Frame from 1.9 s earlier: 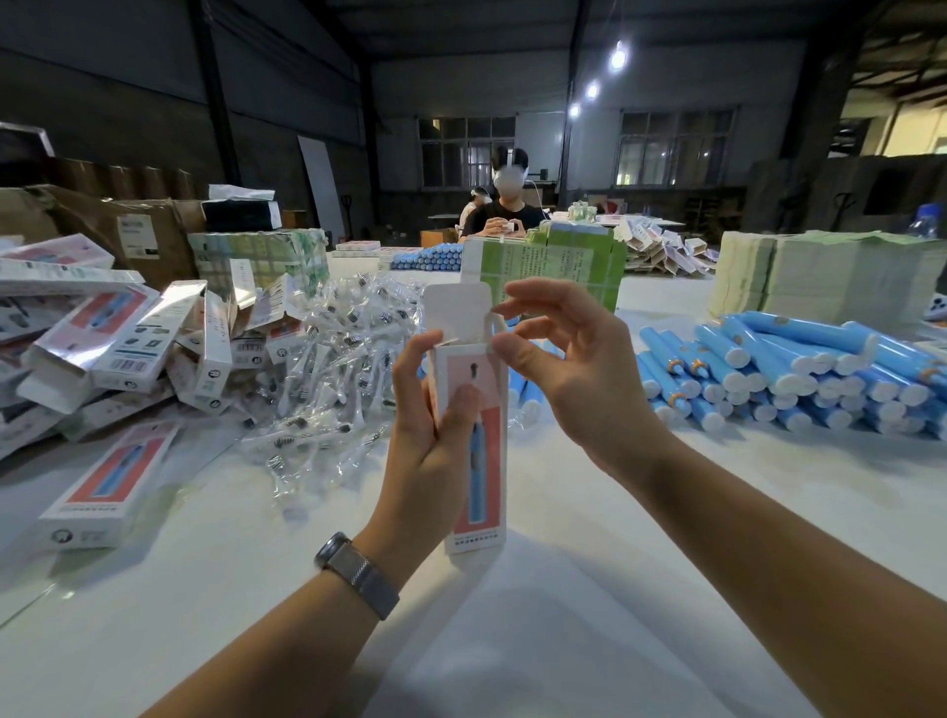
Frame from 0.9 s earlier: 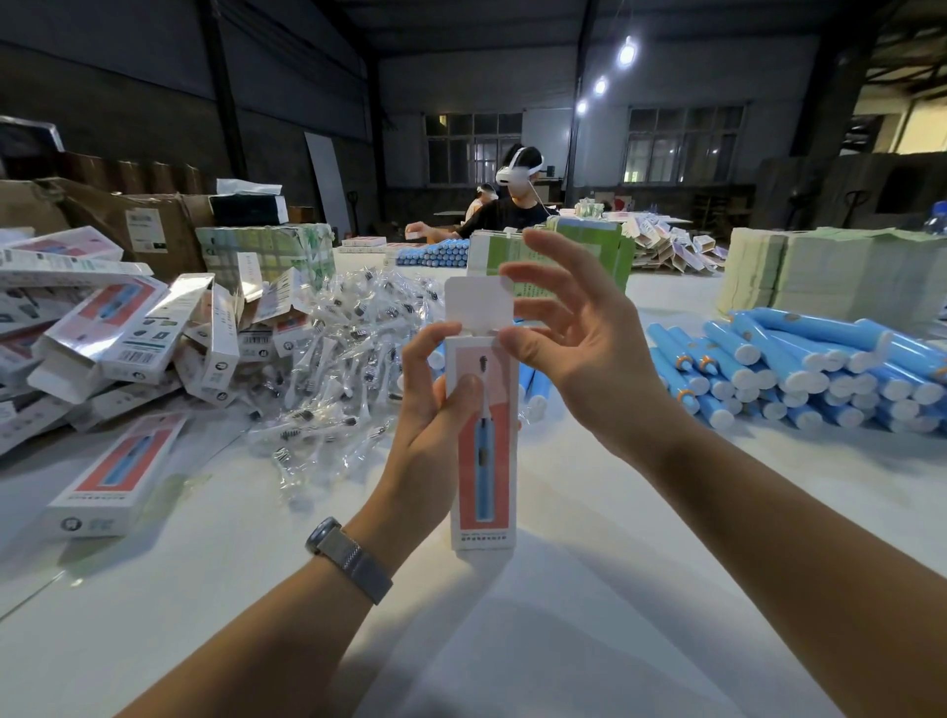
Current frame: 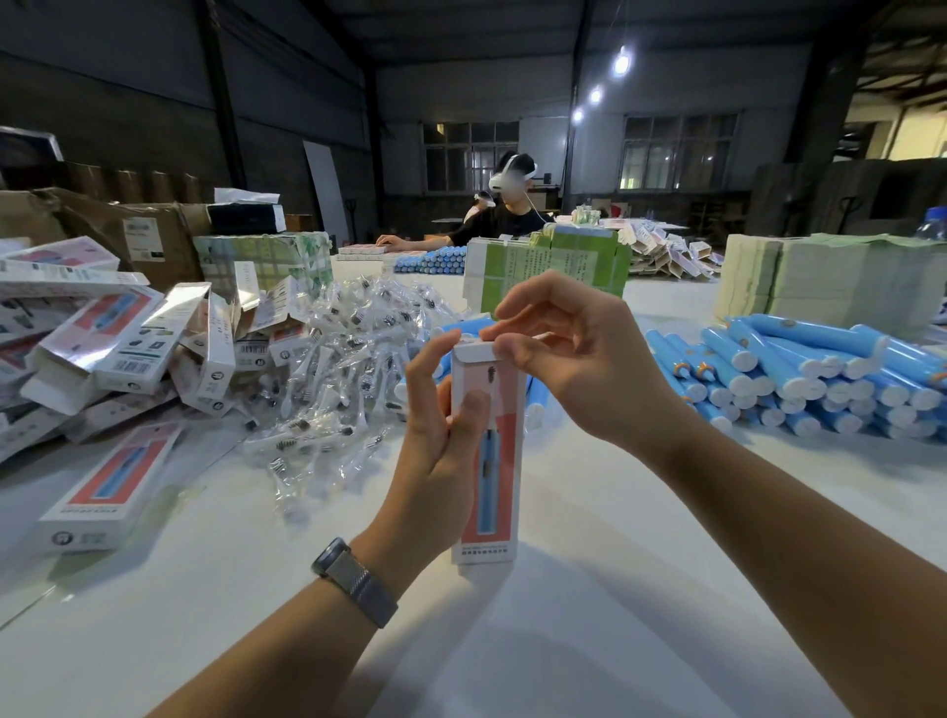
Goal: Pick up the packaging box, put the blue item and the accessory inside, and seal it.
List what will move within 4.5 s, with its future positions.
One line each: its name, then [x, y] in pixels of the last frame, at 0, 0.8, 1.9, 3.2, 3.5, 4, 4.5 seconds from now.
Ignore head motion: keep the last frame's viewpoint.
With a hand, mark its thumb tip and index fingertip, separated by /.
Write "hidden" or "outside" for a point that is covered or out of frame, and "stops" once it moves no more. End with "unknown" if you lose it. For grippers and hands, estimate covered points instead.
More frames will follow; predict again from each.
white and pink toothbrush box: [487, 452] [492, 448] [491, 460] hidden hidden outside hidden
left hand: [481, 390]/[477, 342] [488, 390]/[476, 318] [478, 400]/[477, 356] unknown
right hand: [492, 342]/[499, 318] [499, 329]/[517, 310] [480, 350]/[487, 332] unknown

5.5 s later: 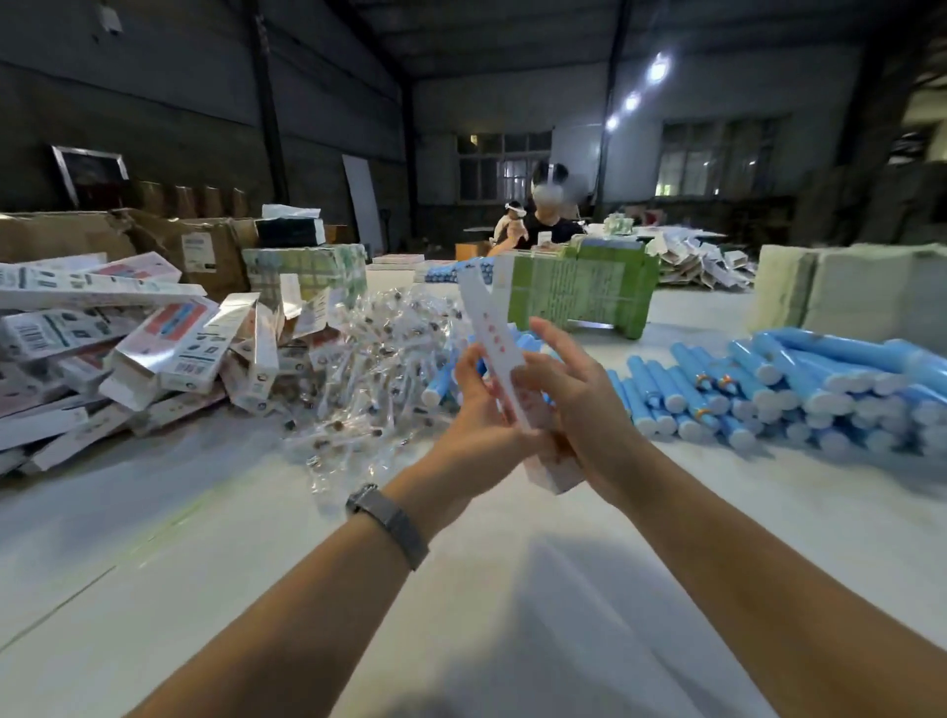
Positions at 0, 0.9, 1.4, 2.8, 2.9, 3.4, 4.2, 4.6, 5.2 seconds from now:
white and pink toothbrush box: [515, 388] [512, 417] [497, 422] [480, 427] [477, 428] [500, 412] [488, 432] stops
brush head in clear wrapper: hidden hidden hidden hidden hidden hidden [497, 280] [475, 335] hidden
left hand: [559, 436]/[518, 351] [562, 431]/[502, 394] [538, 410]/[491, 382] [510, 395]/[491, 376] [506, 397]/[486, 374] [544, 439]/[501, 387] [535, 416]/[496, 384] [540, 419]/[498, 384] [491, 377]/[463, 353]
right hand: [512, 374]/[522, 318] [579, 425]/[576, 405] [578, 302]/[584, 281] [515, 324]/[499, 310] [516, 327]/[479, 349] [521, 422]/[507, 412] [504, 282]/[516, 212] [488, 327]/[479, 322] [484, 356]/[486, 376]

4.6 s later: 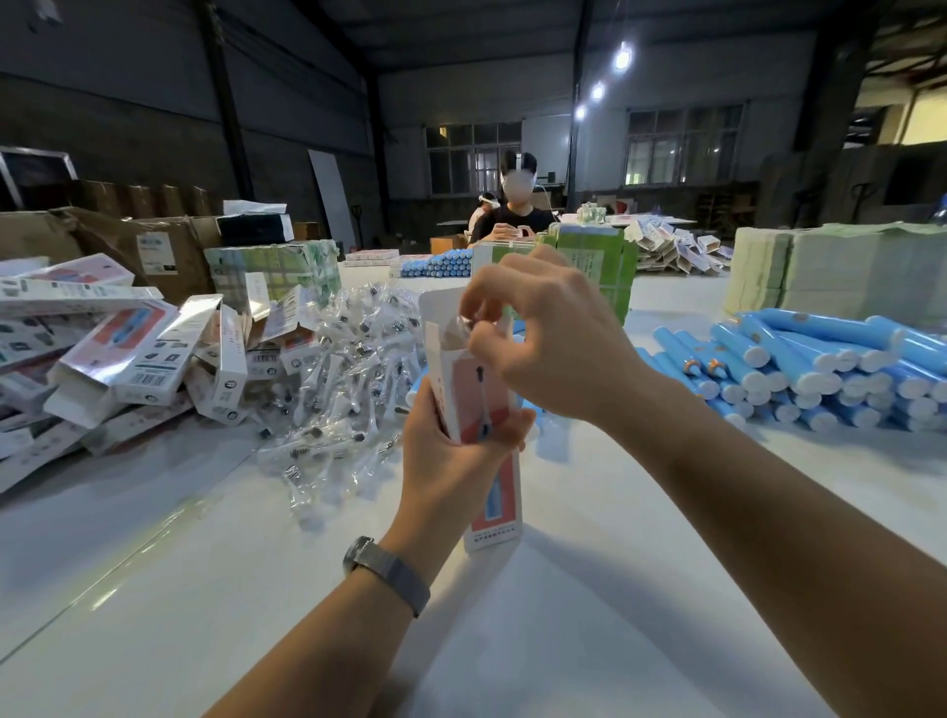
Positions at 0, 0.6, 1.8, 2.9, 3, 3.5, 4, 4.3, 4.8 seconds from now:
white and pink toothbrush box: [479, 440] [481, 440] [482, 447] [492, 445] [493, 445] [503, 444] [512, 441] [511, 442] [504, 444]
left hand: [534, 415]/[486, 380] [479, 374]/[448, 349] [454, 373]/[448, 343] [463, 378]/[458, 328] [465, 378]/[456, 323] [479, 381]/[477, 316] [478, 377]/[482, 318] [479, 375]/[486, 315] [475, 380]/[485, 355]
right hand: [474, 319]/[464, 314] [471, 351]/[473, 373] [481, 354]/[481, 339] [473, 342]/[472, 340] [477, 340]/[479, 338] [492, 336]/[495, 337] [497, 338]/[497, 339] [502, 341]/[505, 343] [504, 355]/[489, 349]

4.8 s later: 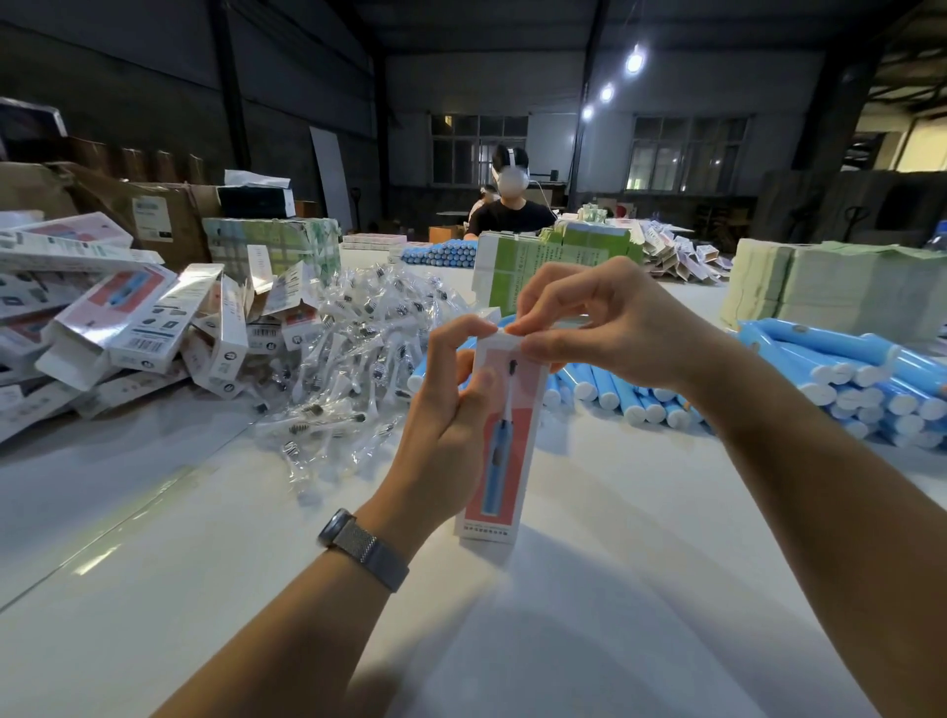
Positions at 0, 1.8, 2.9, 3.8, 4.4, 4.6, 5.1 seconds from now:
white and pink toothbrush box: [500, 435] outside hidden hidden hidden hidden hidden
white and pink toothbrush box: hidden hidden [229, 311] [212, 345] [381, 335] [514, 359] [517, 395]
white and pink box with barcode: [169, 315] hidden [168, 294] [61, 514] stops

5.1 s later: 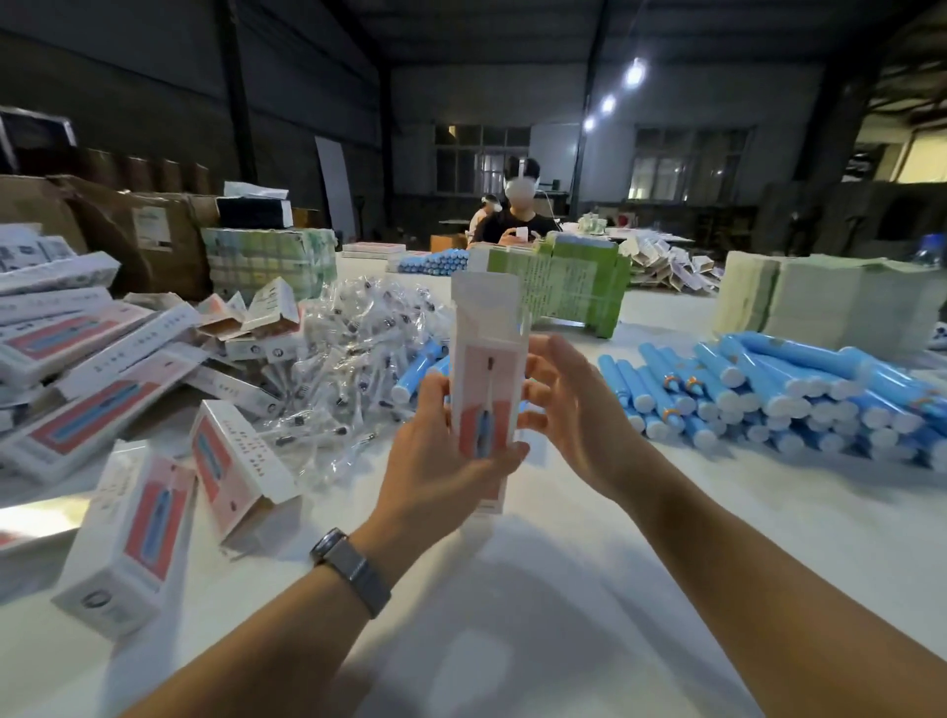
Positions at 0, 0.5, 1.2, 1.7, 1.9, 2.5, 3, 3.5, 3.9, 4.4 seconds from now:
white and pink toothbrush box: [485, 407] [487, 433] [468, 423] [466, 426] [464, 429] [440, 411] [306, 341] [333, 348] [460, 415] [483, 430]
blue electric toothbrush handle: hidden hidden [589, 241] [520, 265] [486, 306] hidden hidden hidden hidden hidden
brush head in clear wrapper: hidden hidden hidden hidden hidden hidden hidden hidden [570, 268] [524, 298]
left hand: [529, 449]/[473, 396] [524, 476]/[496, 412] [510, 447]/[465, 390] [472, 407]/[459, 404] [470, 405]/[462, 406] [454, 386]/[434, 385] [327, 328]/[287, 329] [351, 336]/[317, 335] [472, 397]/[454, 395] [494, 418]/[472, 416]
right hand: [537, 333]/[490, 346] [513, 402]/[510, 412] [584, 220]/[568, 216] [480, 283]/[537, 180] [465, 283]/[492, 238] [493, 311]/[476, 297] [369, 452]/[361, 429] [419, 383]/[421, 384] [547, 290]/[574, 209] [507, 283]/[540, 249]

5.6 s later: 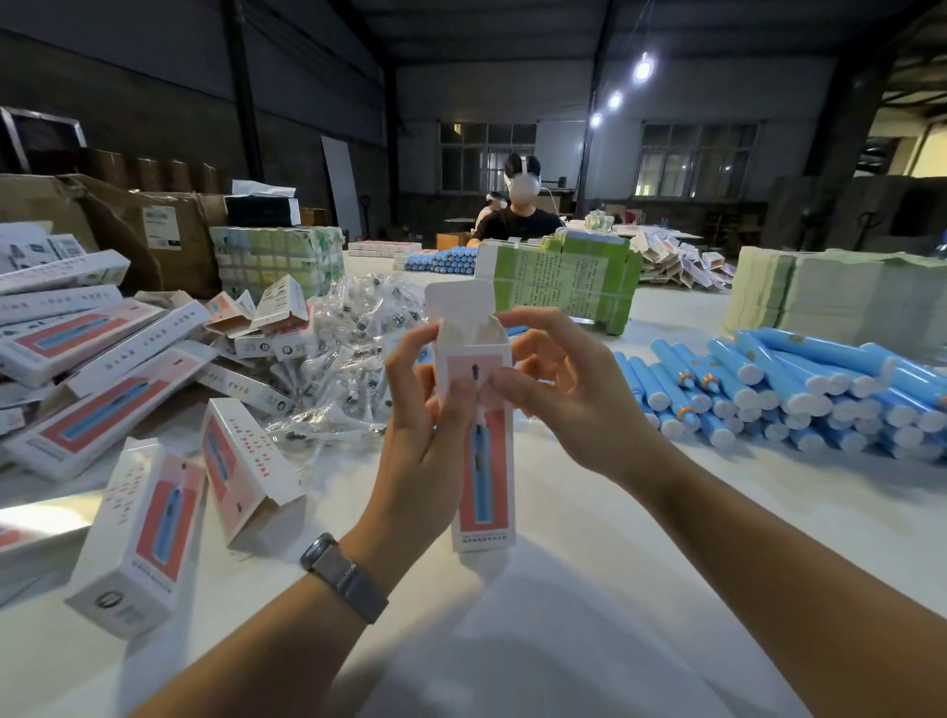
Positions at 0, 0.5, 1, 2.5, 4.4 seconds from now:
white and pink toothbrush box: [479, 444] [484, 451] [494, 456] [495, 460] [551, 452]
left hand: [463, 375]/[450, 330] [470, 382]/[466, 347] [491, 384]/[481, 338] [493, 390]/[487, 327] [523, 474]/[551, 352]
right hand: [487, 373]/[491, 325] [494, 384]/[513, 296] [507, 378]/[505, 362] [495, 350]/[501, 347] [524, 385]/[544, 312]

